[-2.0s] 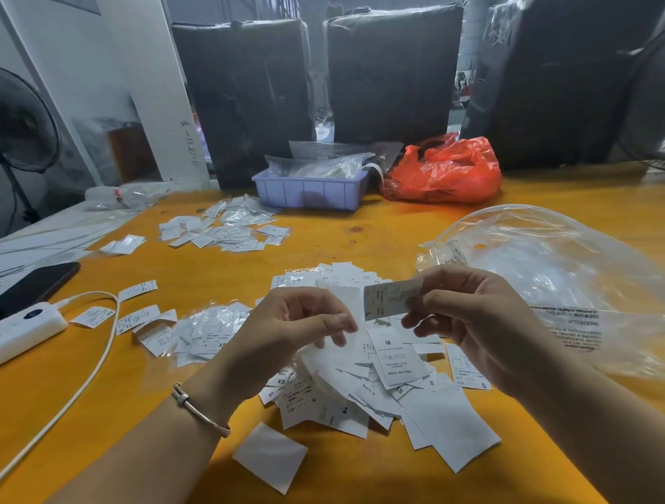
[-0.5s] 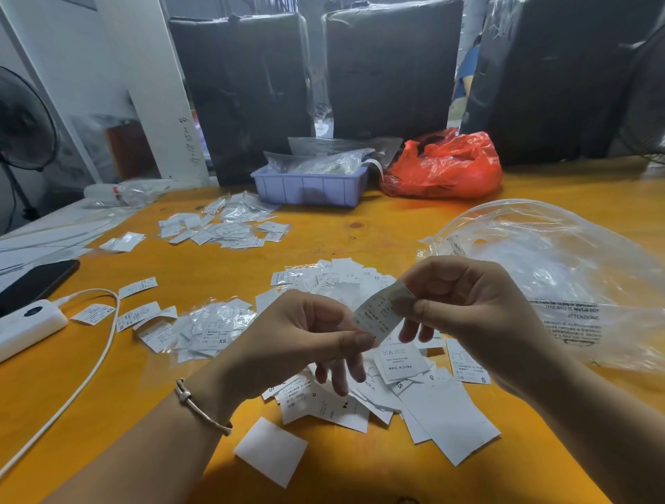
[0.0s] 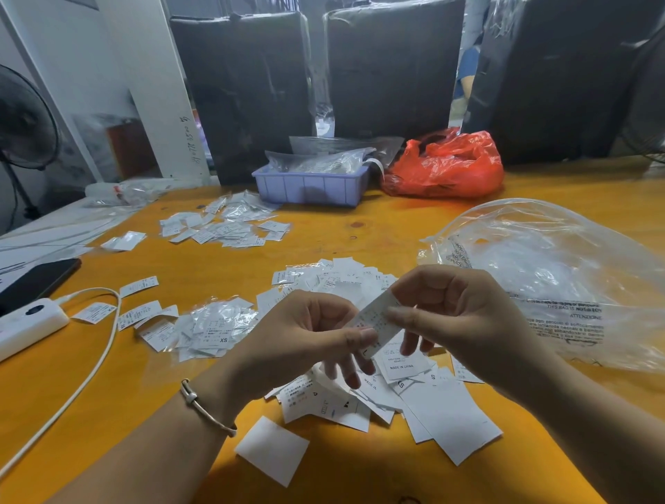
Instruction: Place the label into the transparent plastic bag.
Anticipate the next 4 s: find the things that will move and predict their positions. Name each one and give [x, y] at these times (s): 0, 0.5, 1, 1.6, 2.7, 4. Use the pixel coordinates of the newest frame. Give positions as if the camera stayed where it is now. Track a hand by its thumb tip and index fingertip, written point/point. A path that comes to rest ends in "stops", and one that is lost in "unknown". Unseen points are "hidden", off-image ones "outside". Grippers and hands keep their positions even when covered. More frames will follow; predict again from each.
white printed label: [375, 323] [364, 335] [367, 338] [373, 335] [384, 331] [240, 294]
small clear plastic bag: [364, 337] [362, 339] [366, 340] [373, 336] [384, 329] [240, 293]
left hand: [375, 331]/[381, 343] [369, 337]/[380, 329] [373, 338]/[380, 301] [374, 328]/[376, 294] [361, 311]/[372, 315] [234, 273]/[242, 277]
right hand: [388, 312]/[385, 307] [382, 321]/[370, 307] [386, 319]/[373, 307] [387, 324]/[371, 302] [394, 305]/[386, 301] [411, 297]/[400, 276]

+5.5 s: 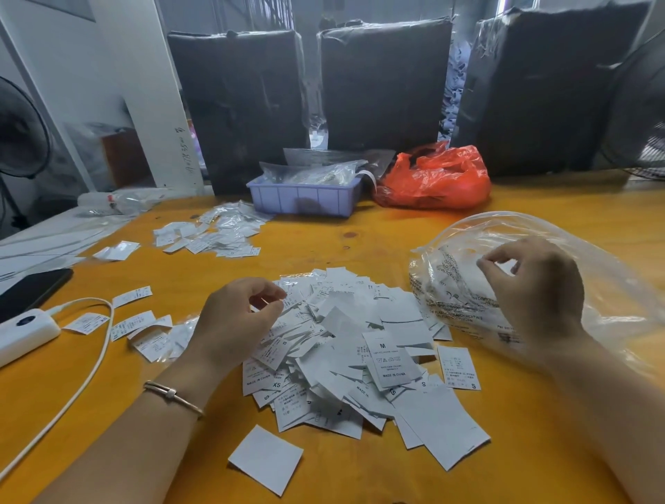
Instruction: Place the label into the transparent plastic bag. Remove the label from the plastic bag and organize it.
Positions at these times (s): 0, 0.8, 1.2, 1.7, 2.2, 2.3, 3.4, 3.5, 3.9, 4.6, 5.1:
white size M label: [390, 358] [390, 358] [390, 358] [373, 353] [389, 361] [390, 339] [396, 281] [394, 283] [385, 302] [377, 325] [367, 330]
small clear plastic bag: hidden [364, 324] [343, 312] [341, 307] [344, 316] [344, 317] [358, 334] [358, 335] [357, 331] [361, 342] [361, 339]
left hand: [279, 298]/[288, 295] [357, 321]/[355, 329] [332, 310]/[331, 311] [339, 309]/[336, 321] [345, 316]/[337, 322] [347, 315]/[338, 321] [357, 338]/[352, 336] [357, 338]/[352, 336] [356, 335]/[353, 335] [363, 337]/[362, 344] [365, 332]/[364, 339]
right hand: [487, 258]/[490, 261] [382, 305]/[383, 309] [393, 352]/[390, 326] [377, 369]/[383, 334] [389, 347]/[392, 325] [394, 323]/[388, 304] [417, 273]/[411, 235] [414, 275]/[409, 239] [404, 290]/[393, 264] [391, 311]/[379, 281] [392, 299]/[380, 281]

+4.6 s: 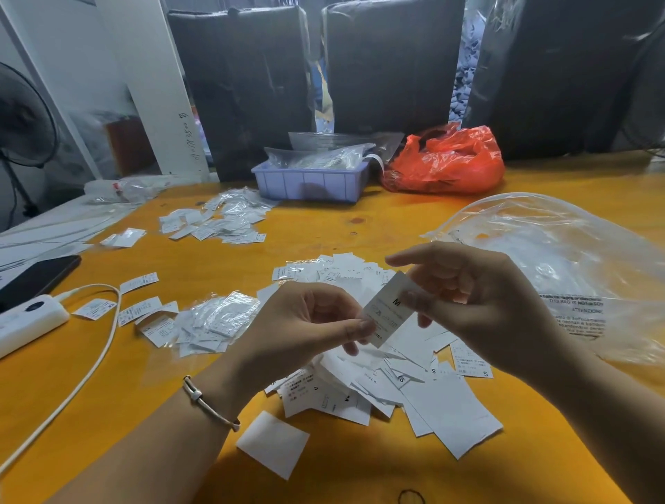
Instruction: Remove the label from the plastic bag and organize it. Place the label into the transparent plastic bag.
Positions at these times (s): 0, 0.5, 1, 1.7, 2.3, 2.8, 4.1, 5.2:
white size M label: [388, 309] [376, 315] [357, 329] [278, 297] hidden hidden hidden hidden
small clear plastic bag: [369, 327] [369, 325] [357, 330] [278, 298] hidden hidden hidden hidden
small clear plastic bag: hidden hidden hidden hidden hidden hidden [423, 283] [351, 298]
left hand: [371, 322]/[371, 330] [374, 317]/[372, 325] [368, 310]/[368, 315] [274, 275]/[274, 276] [226, 295]/[208, 282] [292, 281]/[292, 274] [355, 307]/[353, 313] [332, 294]/[326, 283]
right hand: [401, 296]/[388, 264] [402, 284]/[389, 265] [381, 313]/[375, 281] [434, 272]/[433, 256] [513, 275]/[513, 283] [501, 260]/[510, 267] [438, 271]/[429, 260] [373, 352]/[390, 333]

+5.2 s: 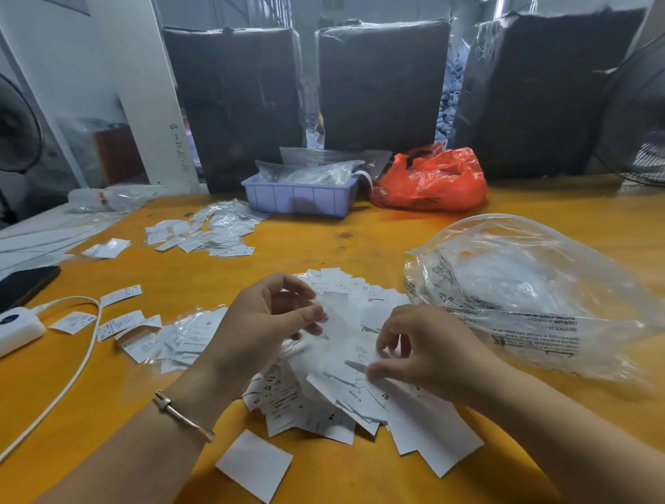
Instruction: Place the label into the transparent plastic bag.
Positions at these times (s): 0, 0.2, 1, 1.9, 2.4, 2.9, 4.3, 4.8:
white size S label: hidden hidden [403, 298] [392, 280] [389, 287] [384, 295] [350, 327] [354, 341]
small clear plastic bag: [337, 315] [338, 316] [337, 310] [358, 333] [358, 332] [359, 334] [347, 333] [354, 337]
left hand: [318, 311]/[312, 299] [329, 312]/[321, 299] [342, 325]/[335, 321] [353, 336]/[355, 342] [354, 336]/[355, 340] [355, 336]/[357, 342] [356, 323]/[360, 328] [347, 323]/[359, 298]
right hand: [358, 369]/[375, 349] [375, 376]/[379, 350] [403, 305]/[395, 297] [402, 288]/[395, 286] [401, 296]/[395, 288] [392, 300]/[389, 297] [364, 328]/[366, 295] [378, 321]/[371, 301]

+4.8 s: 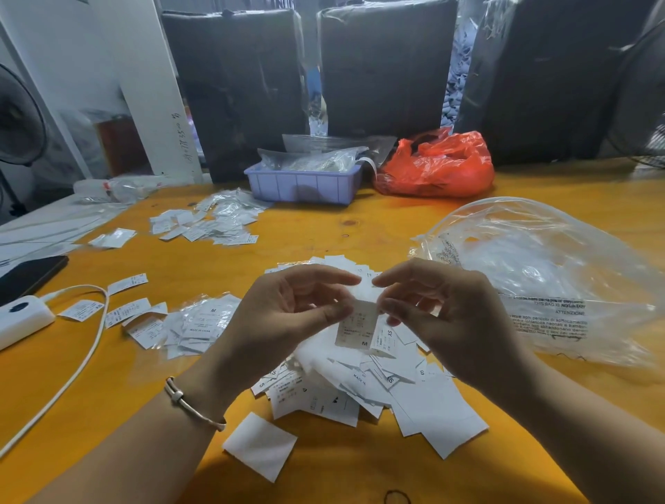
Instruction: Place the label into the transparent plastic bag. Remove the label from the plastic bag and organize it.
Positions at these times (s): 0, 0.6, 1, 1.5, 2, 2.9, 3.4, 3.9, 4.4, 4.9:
white size S label: [357, 324] [277, 297] hidden hidden hidden hidden hidden hidden hidden hidden
small clear plastic bag: [357, 321] [280, 295] [227, 315] hidden hidden hidden hidden hidden hidden hidden
white size XS label: [383, 340] [383, 340] [383, 340] [383, 340] [383, 340] [383, 340] [370, 341] [377, 339] [405, 271] [401, 268]
small clear plastic bag: hidden hidden hidden hidden [369, 312] [356, 309] [340, 299] [339, 297] [350, 305] [356, 307]
left hand: [351, 307]/[363, 281] [269, 277]/[272, 279] [228, 294]/[229, 293] [241, 272]/[247, 277] [364, 310]/[367, 281] [353, 326]/[351, 331] [329, 297]/[329, 294] [333, 293]/[332, 300] [350, 305]/[347, 312] [354, 311]/[351, 315]
right hand: [381, 305]/[374, 285] [398, 277]/[395, 267] [474, 272]/[489, 257] [501, 247]/[503, 264] [379, 334]/[368, 314] [373, 294]/[374, 305] [360, 352]/[367, 317] [365, 354]/[378, 339] [408, 282]/[420, 232] [414, 271]/[403, 249]

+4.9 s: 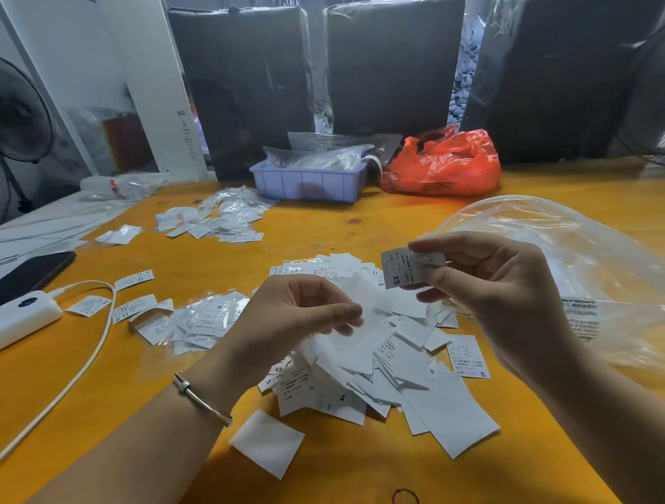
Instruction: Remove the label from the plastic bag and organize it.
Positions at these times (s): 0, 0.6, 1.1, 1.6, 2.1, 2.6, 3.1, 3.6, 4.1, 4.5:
white size XS label: [412, 266] [406, 265] [390, 288] [399, 277] [386, 302] [384, 328] [399, 280] [397, 277] [390, 295] [387, 305]
small clear plastic bag: [364, 304] [365, 307] [366, 315] [368, 312] [363, 310] [366, 295] [364, 310] [369, 315] [368, 321] [370, 328]
left hand: [362, 309]/[359, 313] [363, 311]/[364, 313] [363, 312]/[364, 312] [367, 315]/[368, 314] [365, 316]/[363, 313] [368, 314]/[367, 309] [360, 311]/[366, 307] [366, 316]/[369, 311] [364, 316]/[370, 315] [369, 319]/[374, 318]
right hand: [423, 270]/[412, 247] [414, 271]/[408, 246] [399, 293]/[389, 272] [410, 275]/[399, 256] [397, 302]/[384, 287] [380, 308]/[373, 308] [408, 267]/[399, 261] [412, 273]/[401, 251] [399, 289]/[385, 274] [386, 292]/[369, 261]

